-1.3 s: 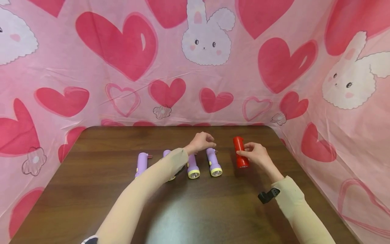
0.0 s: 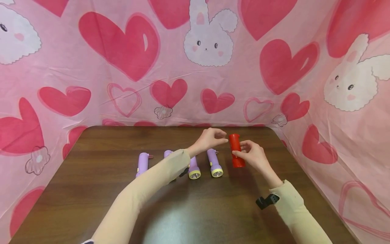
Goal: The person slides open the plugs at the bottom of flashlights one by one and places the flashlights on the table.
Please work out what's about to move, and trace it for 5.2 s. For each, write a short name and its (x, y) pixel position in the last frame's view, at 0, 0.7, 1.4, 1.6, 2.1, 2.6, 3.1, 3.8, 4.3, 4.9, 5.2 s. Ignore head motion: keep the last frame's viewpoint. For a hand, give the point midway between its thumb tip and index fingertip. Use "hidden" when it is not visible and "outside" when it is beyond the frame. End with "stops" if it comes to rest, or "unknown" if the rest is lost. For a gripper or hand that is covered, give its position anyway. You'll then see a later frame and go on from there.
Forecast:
right hand: (238, 149) (237, 148) (235, 149) (234, 148) (232, 147) (231, 146) stops

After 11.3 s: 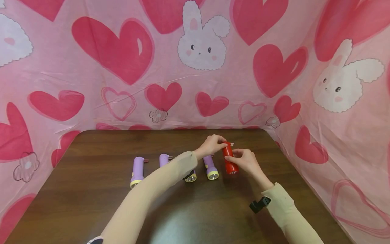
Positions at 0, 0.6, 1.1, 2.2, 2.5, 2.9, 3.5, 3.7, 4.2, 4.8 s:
left hand: (228, 144) (229, 145) (229, 146) (229, 148) (228, 148) (229, 149) (229, 151) stops

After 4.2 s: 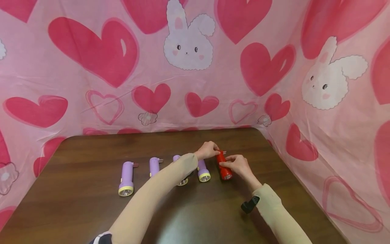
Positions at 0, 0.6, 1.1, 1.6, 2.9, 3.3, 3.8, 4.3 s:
left hand: (220, 153) (220, 154) (219, 154) (220, 154) (221, 156) (220, 153) (218, 152) (210, 152)

